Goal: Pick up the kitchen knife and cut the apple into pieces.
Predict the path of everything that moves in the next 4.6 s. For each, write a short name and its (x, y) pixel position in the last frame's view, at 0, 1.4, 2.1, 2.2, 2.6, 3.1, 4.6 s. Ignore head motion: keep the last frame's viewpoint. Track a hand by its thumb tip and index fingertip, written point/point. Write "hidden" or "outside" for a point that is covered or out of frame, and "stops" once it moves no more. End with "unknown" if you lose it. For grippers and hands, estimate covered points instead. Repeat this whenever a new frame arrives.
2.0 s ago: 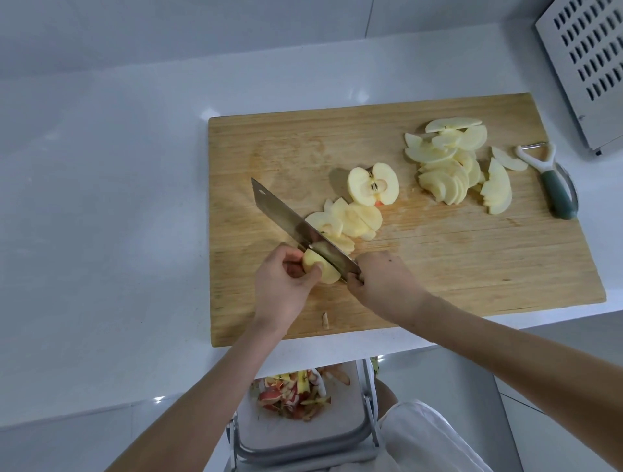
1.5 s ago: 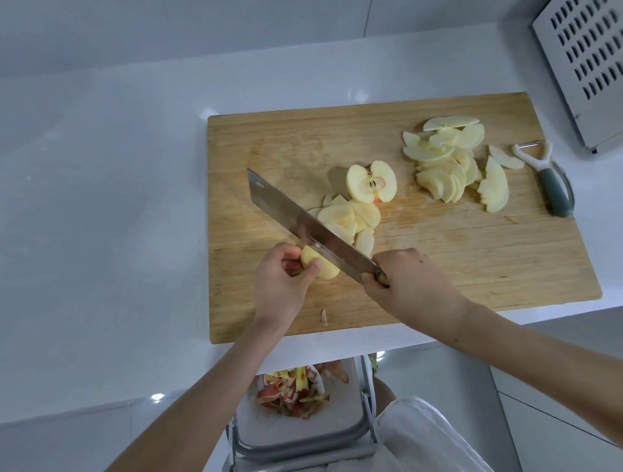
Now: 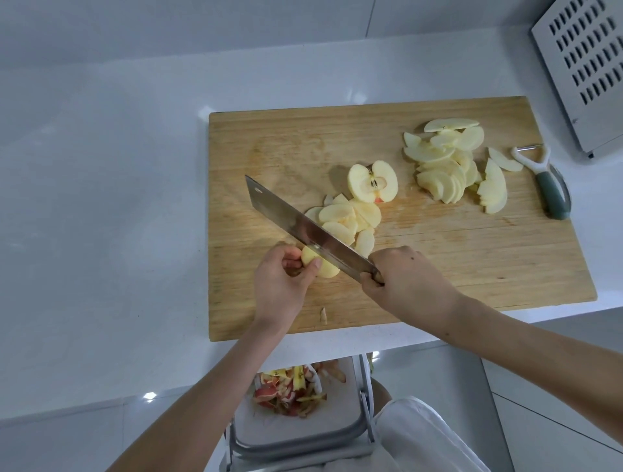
cleaver with wooden handle: (319, 239) (307, 241) (317, 238) (315, 239) (312, 242) (315, 236) (306, 241)
right hand: (363, 267)/(383, 282) (344, 268)/(361, 282) (361, 273)/(383, 291) (360, 273)/(381, 291) (357, 270)/(374, 285) (357, 270)/(376, 287) (347, 272)/(364, 285)

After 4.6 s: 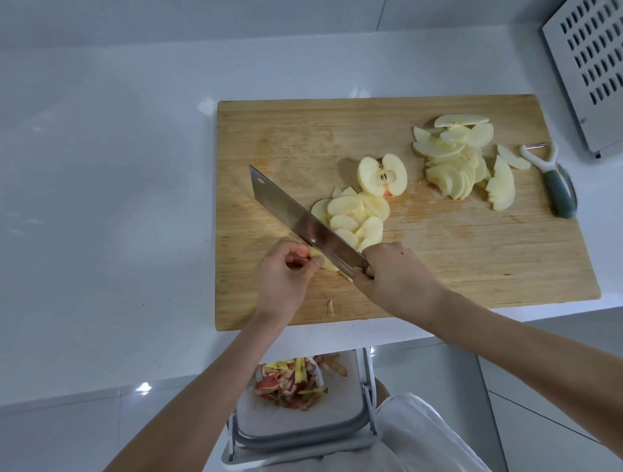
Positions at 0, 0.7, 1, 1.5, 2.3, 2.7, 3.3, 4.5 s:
cleaver with wooden handle: (316, 232) (314, 225) (314, 229) (305, 233) (366, 249) (343, 255) (434, 258) (360, 280)
left hand: (321, 258)/(311, 252) (316, 259)/(314, 256) (316, 259)/(313, 256) (314, 259)/(313, 259) (241, 216)/(243, 219) (420, 257)/(420, 222) (345, 222)/(346, 200) (387, 189)/(372, 177)
right hand: (356, 264)/(375, 277) (355, 263)/(376, 281) (354, 266)/(374, 284) (341, 266)/(356, 280) (424, 303)/(424, 274) (425, 322)/(426, 283) (495, 299)/(492, 276) (391, 292)/(396, 292)

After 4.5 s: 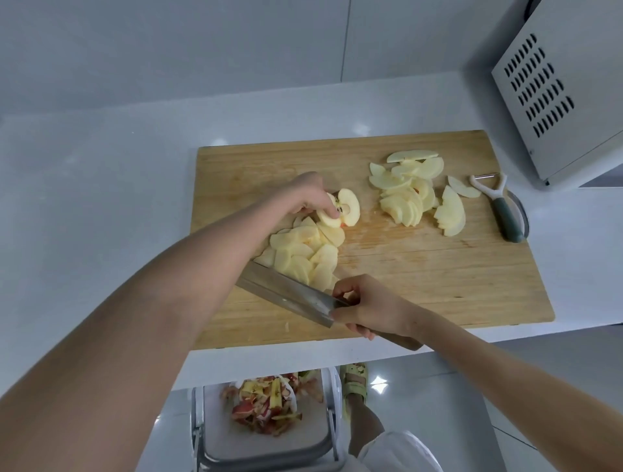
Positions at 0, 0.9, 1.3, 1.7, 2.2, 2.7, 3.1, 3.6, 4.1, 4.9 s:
cleaver with wooden handle: (304, 301) (378, 206) (319, 221) (351, 210) (363, 214) (339, 218) (331, 220) stops
peeled apple half: (339, 208) (266, 146) (225, 165) (250, 191) (297, 233) (289, 236) (283, 239) stops
bunch of thin apple slices: (303, 253) (402, 184) (378, 196) stops
left hand: (339, 218)/(328, 208) (265, 153)/(260, 151) (231, 172)/(222, 176) (252, 197)/(241, 202) (295, 237)/(286, 217) (284, 232)/(288, 229) (295, 230)/(295, 221) (292, 227)/(290, 218) (300, 224)/(294, 219) (286, 208)/(301, 218)
right hand: (333, 313)/(335, 312) (401, 235)/(403, 236) (341, 250)/(349, 254) (366, 242)/(370, 241) (385, 248)/(394, 253) (362, 247)/(365, 263) (352, 253)/(356, 265) (350, 254)/(361, 270) (344, 256)/(348, 272) (346, 255)/(363, 267)

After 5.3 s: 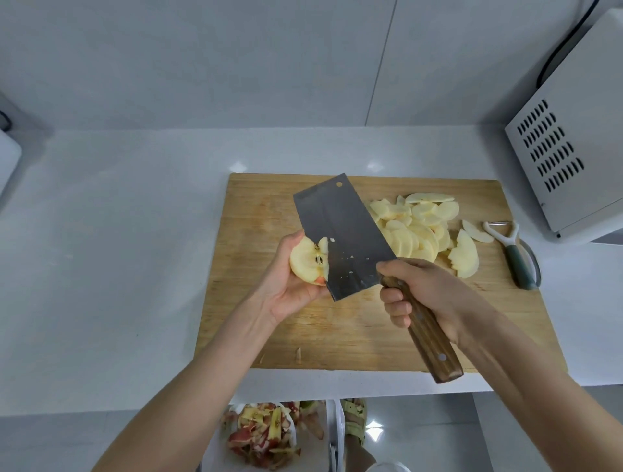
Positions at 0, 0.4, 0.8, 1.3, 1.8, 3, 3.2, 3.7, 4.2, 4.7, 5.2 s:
cleaver with wooden handle: (351, 250) (400, 221) (338, 227) (310, 270) (309, 268) (316, 246) (327, 248) (356, 250) (347, 257) (319, 251) (316, 249)
peeled apple half: (311, 261) (281, 263) (302, 254) (310, 258) (311, 258) (310, 268) (294, 273) (287, 270) (290, 274) (291, 273) (282, 269)
left hand: (313, 233)/(333, 243) (279, 233)/(302, 250) (304, 257)/(317, 236) (313, 269)/(324, 233) (322, 278)/(325, 237) (326, 268)/(321, 253) (303, 267)/(304, 257) (284, 261)/(290, 249) (287, 288)/(277, 255) (278, 298)/(275, 281) (267, 306)/(253, 305)
right hand: (371, 268)/(392, 278) (416, 239)/(431, 246) (371, 276)/(381, 298) (360, 309)/(357, 314) (358, 304)/(359, 316) (346, 299)/(354, 314) (356, 284)/(365, 305) (378, 283)/(383, 302) (365, 286)/(369, 303) (333, 284)/(332, 296) (333, 281)/(330, 293)

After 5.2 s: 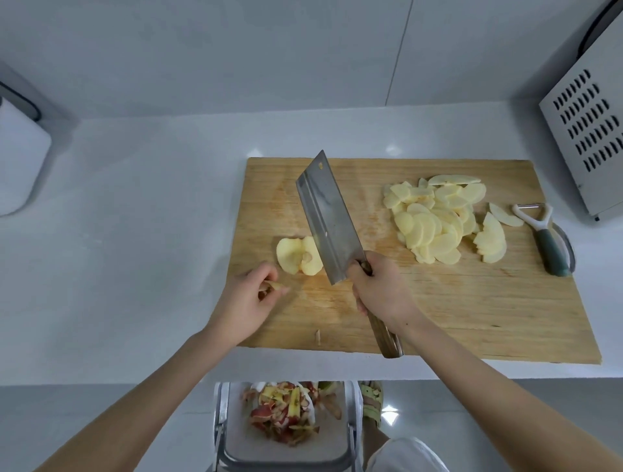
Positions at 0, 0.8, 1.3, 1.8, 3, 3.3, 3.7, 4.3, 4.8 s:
cleaver with wooden handle: (336, 232) (331, 264) (366, 288) (403, 256) (352, 233) (355, 235) (354, 232) (359, 224) (359, 225)
peeled apple half: (300, 255) (300, 255) (300, 255) (300, 255) (309, 259) (307, 258) (305, 258) (317, 257) (316, 261)
left hand: (286, 288)/(273, 287) (288, 313)/(287, 318) (403, 264)/(401, 247) (371, 226)/(361, 209) (313, 261)/(299, 244) (310, 256)/(298, 244) (310, 240)/(313, 235) (314, 239)/(325, 236) (311, 246)/(326, 237)
right hand: (353, 264)/(350, 276) (371, 303)/(374, 291) (419, 319)/(414, 299) (450, 300)/(450, 280) (370, 260)/(368, 269) (369, 261)/(372, 270) (367, 260)/(378, 270) (370, 252)/(380, 261) (370, 256)/(379, 263)

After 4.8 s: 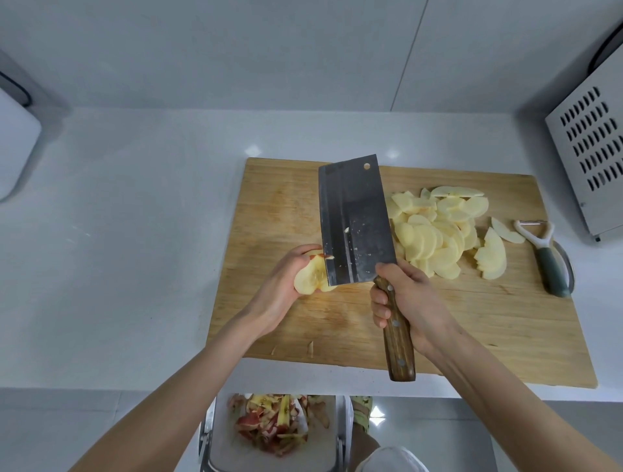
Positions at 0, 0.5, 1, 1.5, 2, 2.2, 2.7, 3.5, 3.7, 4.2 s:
cleaver with wooden handle: (360, 238) (361, 234) (356, 228) (326, 259) (308, 273) (306, 262) (315, 255) (299, 260) (299, 255) (322, 235)
peeled apple half: (313, 274) (311, 272) (320, 276) (313, 263) (314, 258) (308, 259) (301, 261) (306, 263) (309, 266) (313, 261)
left hand: (309, 256)/(325, 248) (303, 256)/(321, 246) (310, 259)/(335, 252) (332, 272)/(326, 255) (321, 273)/(317, 265) (320, 272)/(316, 261) (323, 264)/(316, 253) (323, 271)/(319, 262) (326, 274)/(321, 265) (341, 260)/(326, 251)
right hand: (370, 270)/(379, 279) (372, 273)/(380, 282) (372, 264)/(382, 278) (376, 295)/(363, 289) (373, 299)/(365, 286) (368, 299)/(358, 289) (359, 293)/(351, 291) (364, 303)/(353, 294) (360, 298)/(350, 292) (358, 281)/(349, 280)

